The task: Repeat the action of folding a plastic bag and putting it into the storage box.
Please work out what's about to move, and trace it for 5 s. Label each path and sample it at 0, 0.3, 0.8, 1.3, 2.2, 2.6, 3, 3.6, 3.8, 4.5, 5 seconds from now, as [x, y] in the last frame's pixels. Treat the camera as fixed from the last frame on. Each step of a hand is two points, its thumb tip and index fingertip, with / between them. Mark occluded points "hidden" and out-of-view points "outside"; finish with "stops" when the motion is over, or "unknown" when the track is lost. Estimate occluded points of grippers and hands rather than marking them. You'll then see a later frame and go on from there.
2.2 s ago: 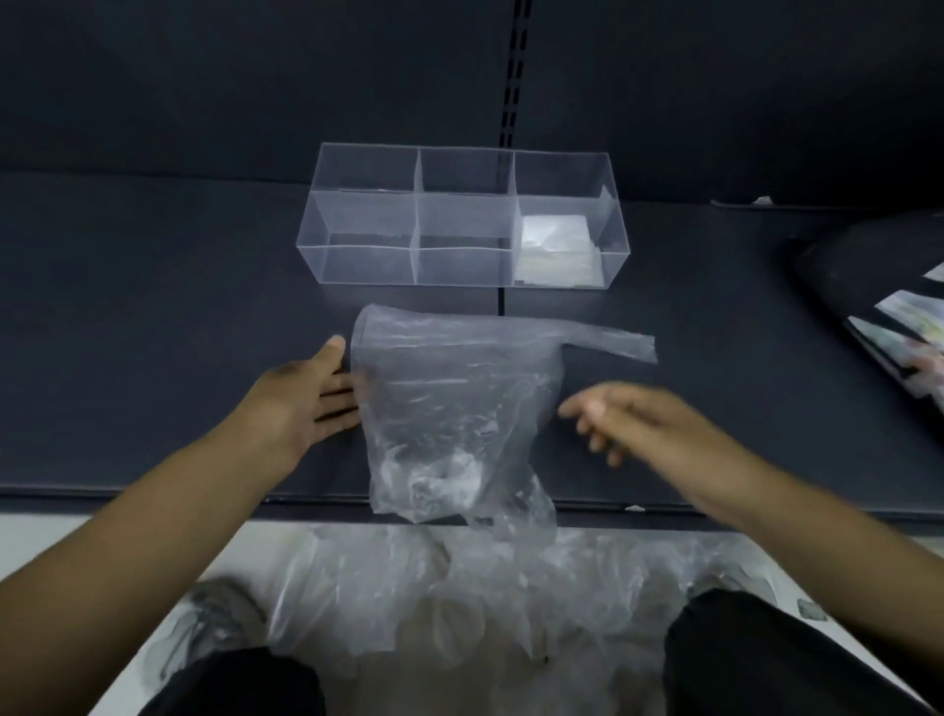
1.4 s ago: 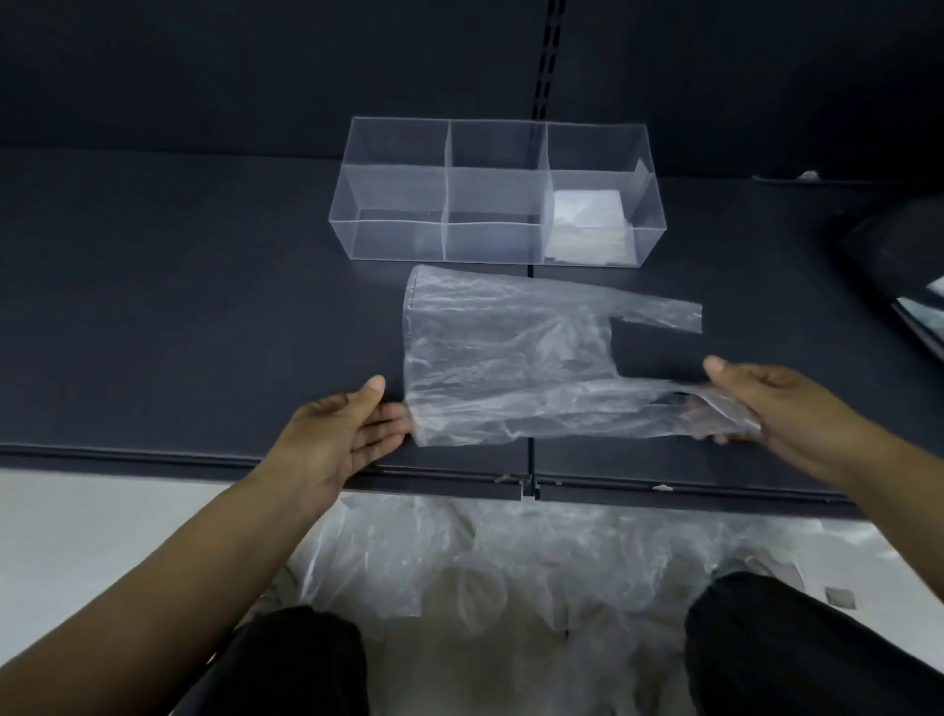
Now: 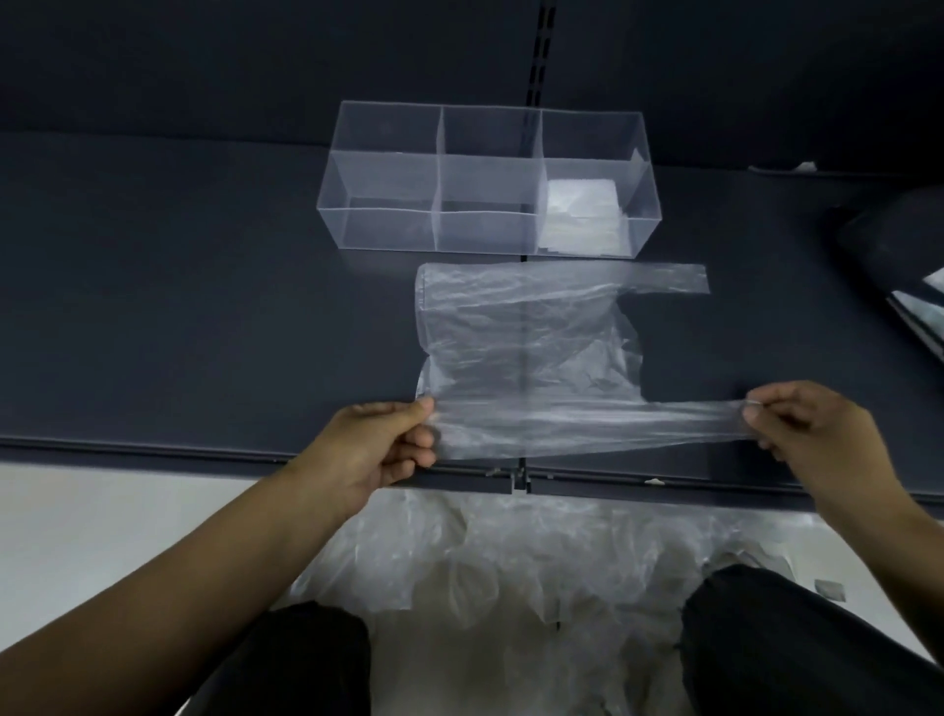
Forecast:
clear plastic bag: [531, 362] [529, 377] [513, 396] [524, 376] [523, 373] [520, 376] [503, 373] [498, 344] [503, 343] [529, 326] [493, 352]
left hand: [438, 401]/[433, 417] [405, 396]/[414, 442] [429, 443]/[412, 485] [478, 382]/[449, 317] [451, 490]/[470, 430] [473, 475]/[484, 456] [401, 405]/[423, 413] [393, 295]/[387, 324] [391, 302]/[387, 294] [466, 395]/[422, 324] [428, 412]/[352, 318]
right hand: [746, 410]/[746, 404] [763, 388]/[764, 368] [430, 338]/[420, 285] [495, 353]/[511, 297] [656, 431]/[678, 370] [571, 466]/[586, 356] [671, 445]/[668, 451] [664, 312]/[674, 336] [668, 301]/[678, 328] [453, 371]/[457, 309] [619, 323]/[632, 276]

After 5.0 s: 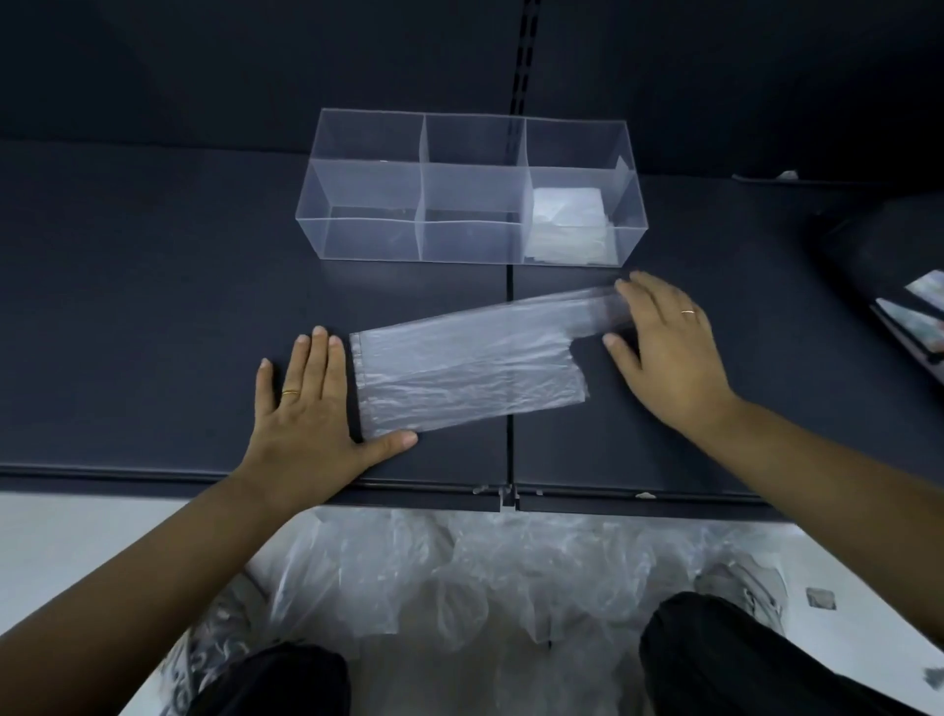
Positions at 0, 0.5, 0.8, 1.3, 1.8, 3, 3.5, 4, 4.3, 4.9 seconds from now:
clear plastic bag: [479, 365] [495, 358] [501, 372] [490, 370] [509, 363] [535, 394] [527, 386] [507, 385] [492, 356] [484, 397]
left hand: [412, 429]/[334, 331] [489, 438]/[471, 375] [472, 419]/[473, 406] [381, 380]/[390, 395] [484, 458]/[447, 367] [517, 455]/[501, 356] [548, 387]/[574, 385] [477, 335]/[515, 376] [571, 394]/[541, 406] [486, 375]/[512, 372]
right hand: [607, 334]/[619, 286] [577, 387]/[580, 400] [552, 431]/[571, 352] [565, 352]/[572, 365] [570, 339]/[567, 334] [662, 426]/[664, 407] [621, 314]/[558, 332] [540, 355]/[534, 356] [504, 352]/[514, 359] [517, 448]/[509, 428]

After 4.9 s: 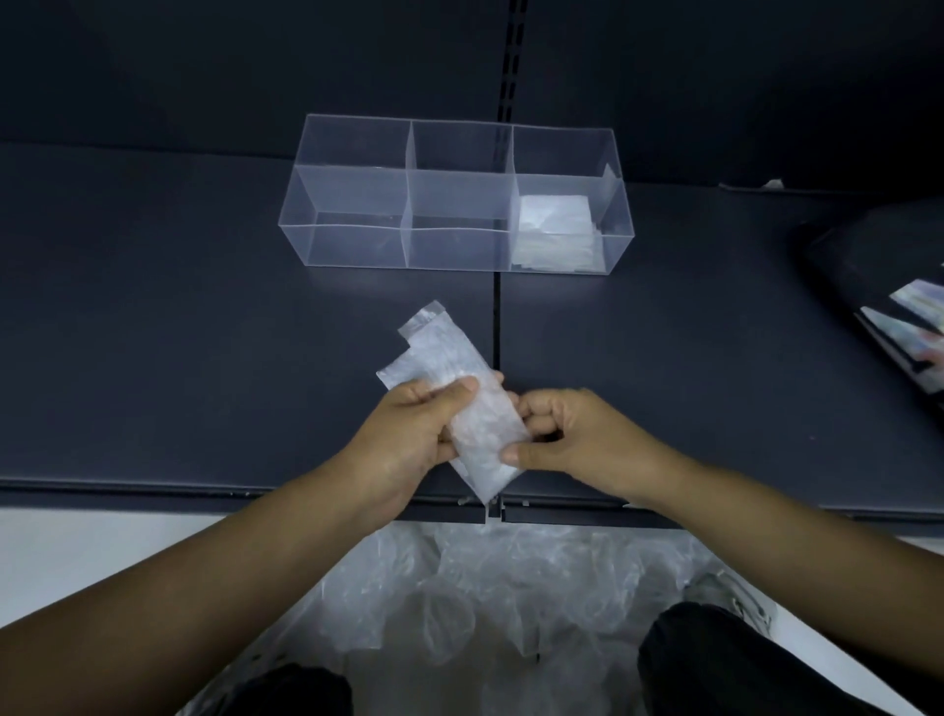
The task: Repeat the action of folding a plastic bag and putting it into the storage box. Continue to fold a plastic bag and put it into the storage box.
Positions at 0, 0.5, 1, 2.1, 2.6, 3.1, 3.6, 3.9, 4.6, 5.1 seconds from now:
clear plastic bag: [469, 406] [473, 430] [473, 425] [491, 412] [485, 413] [482, 418] [532, 344] [550, 213] [532, 228] [555, 230]
left hand: [471, 384]/[498, 381] [412, 356]/[421, 353] [532, 524]/[525, 436] [484, 428]/[485, 392] [486, 450]/[446, 381] [487, 449]/[424, 376] [493, 360]/[481, 381] [453, 440]/[456, 429] [450, 460]/[451, 405] [450, 464]/[451, 400]
right hand: [502, 459]/[494, 438] [525, 456]/[528, 454] [533, 463]/[525, 457] [502, 423]/[508, 412] [505, 429]/[529, 404] [502, 416]/[522, 413] [550, 324]/[556, 309] [571, 203]/[576, 193] [514, 217]/[529, 241] [619, 678]/[600, 603]

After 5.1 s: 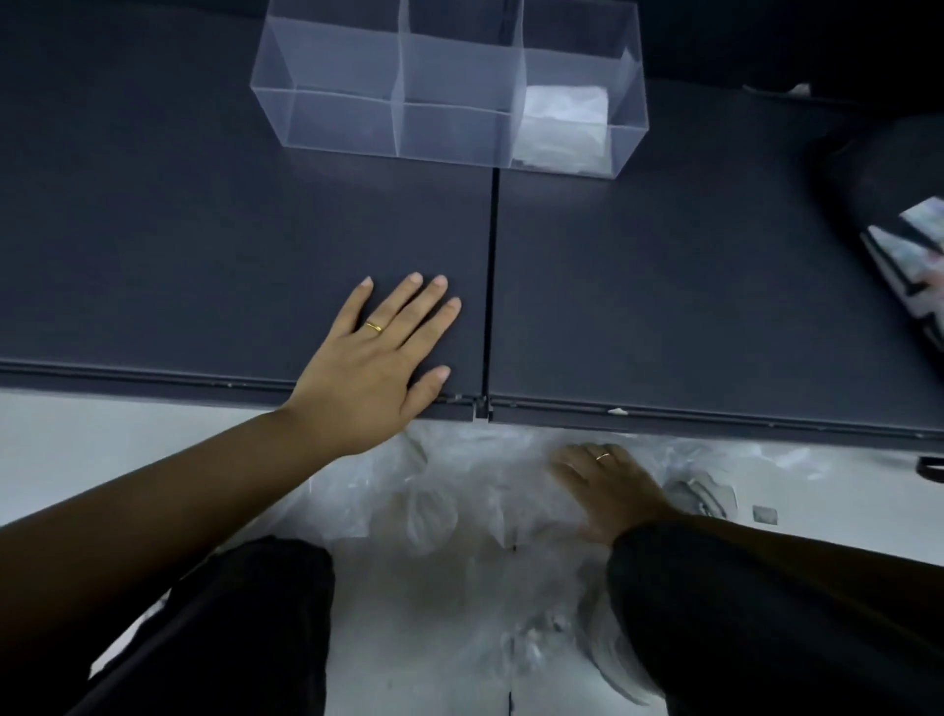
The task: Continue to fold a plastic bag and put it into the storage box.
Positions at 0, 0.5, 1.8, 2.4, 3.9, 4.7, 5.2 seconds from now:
clear plastic bag: [538, 495] [547, 393] [479, 282] [501, 285] [407, 323] [438, 270] [441, 277]
left hand: [440, 364]/[442, 303] [534, 391]/[551, 332] [392, 173]/[359, 102] [411, 214]/[410, 242] [327, 212]/[327, 233] [318, 163]/[341, 188] [387, 353]/[401, 362]
right hand: [588, 567]/[576, 504] [575, 220]/[559, 267] [561, 244]/[565, 228] [655, 215]/[650, 224] [503, 312]/[516, 239] [687, 159]/[707, 154] [484, 363]/[487, 370]

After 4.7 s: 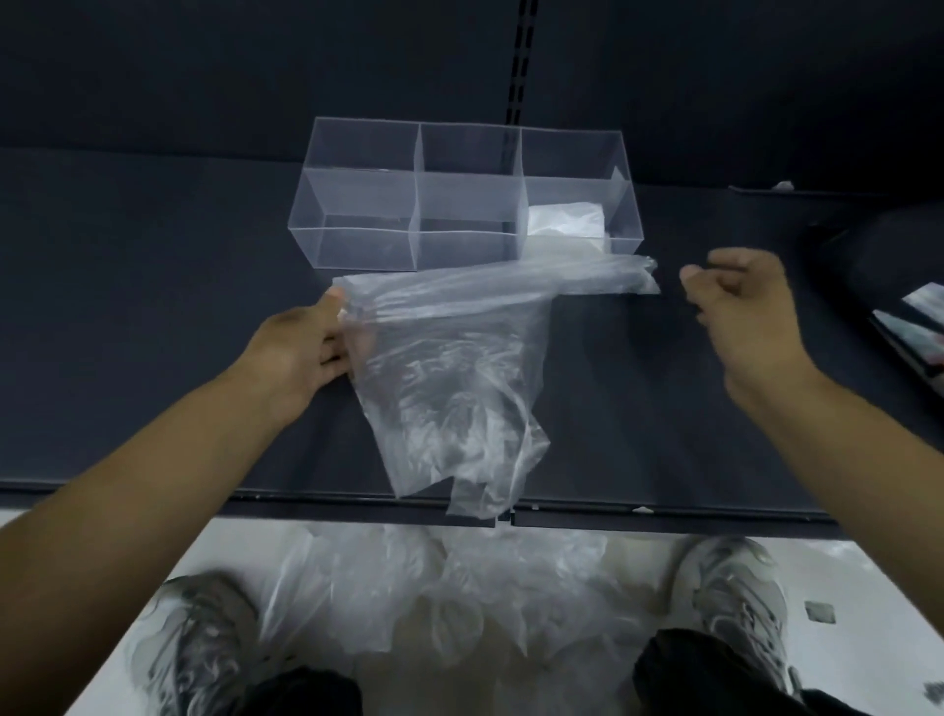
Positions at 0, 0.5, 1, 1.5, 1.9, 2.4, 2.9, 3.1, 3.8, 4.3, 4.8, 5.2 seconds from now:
clear plastic bag: [454, 369] [455, 382] [470, 363] [513, 385] [513, 384] [530, 407] [511, 402] [511, 395] [469, 403] [468, 367] [478, 371] [493, 398]
left hand: [344, 286]/[364, 304] [408, 465]/[422, 472] [349, 419]/[363, 423] [420, 437]/[391, 411] [480, 478]/[459, 409] [477, 404]/[451, 329] [446, 407]/[418, 317] [472, 506]/[460, 399] [363, 459]/[382, 472] [368, 322]/[363, 348] [434, 412]/[407, 341] [476, 463]/[430, 393]
right hand: [682, 266]/[701, 258] [503, 471]/[507, 478] [694, 369]/[703, 356] [709, 426]/[703, 367] [744, 408]/[741, 395] [473, 387]/[469, 328] [695, 320]/[737, 286] [570, 413]/[588, 339] [652, 481]/[653, 489] [634, 325]/[648, 351] [642, 336]/[656, 324] [469, 408]/[483, 341]

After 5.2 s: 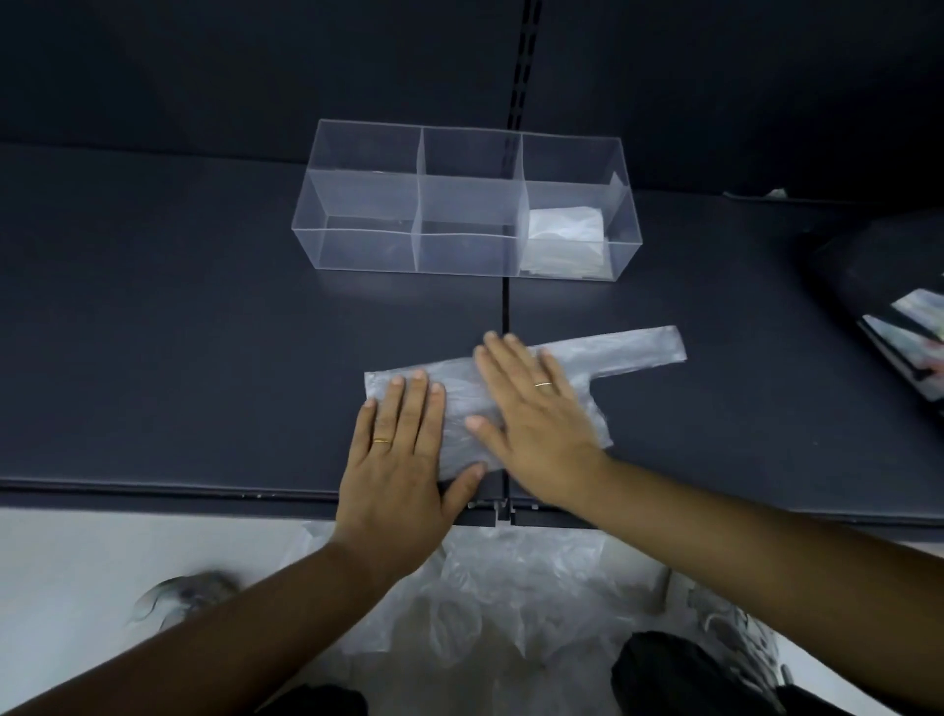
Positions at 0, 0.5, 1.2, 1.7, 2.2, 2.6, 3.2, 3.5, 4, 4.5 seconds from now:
clear plastic bag: [494, 399] [506, 407] [503, 392] [509, 387] [506, 385] [514, 381] [518, 380] [519, 377] [544, 451] [508, 402]
left hand: [477, 462]/[431, 393] [463, 490]/[405, 382] [480, 452]/[485, 432] [434, 422]/[450, 420] [424, 398]/[427, 368] [487, 466]/[455, 389] [484, 469]/[455, 391] [464, 450]/[454, 369] [613, 589]/[600, 477] [532, 417]/[525, 447]
right hand: [470, 408]/[484, 342] [593, 438]/[596, 398] [553, 481]/[550, 372] [574, 394]/[581, 400] [562, 357]/[572, 368] [491, 411]/[487, 354] [657, 356]/[659, 329] [658, 381]/[667, 384] [652, 557]/[678, 564] [619, 354]/[597, 367]

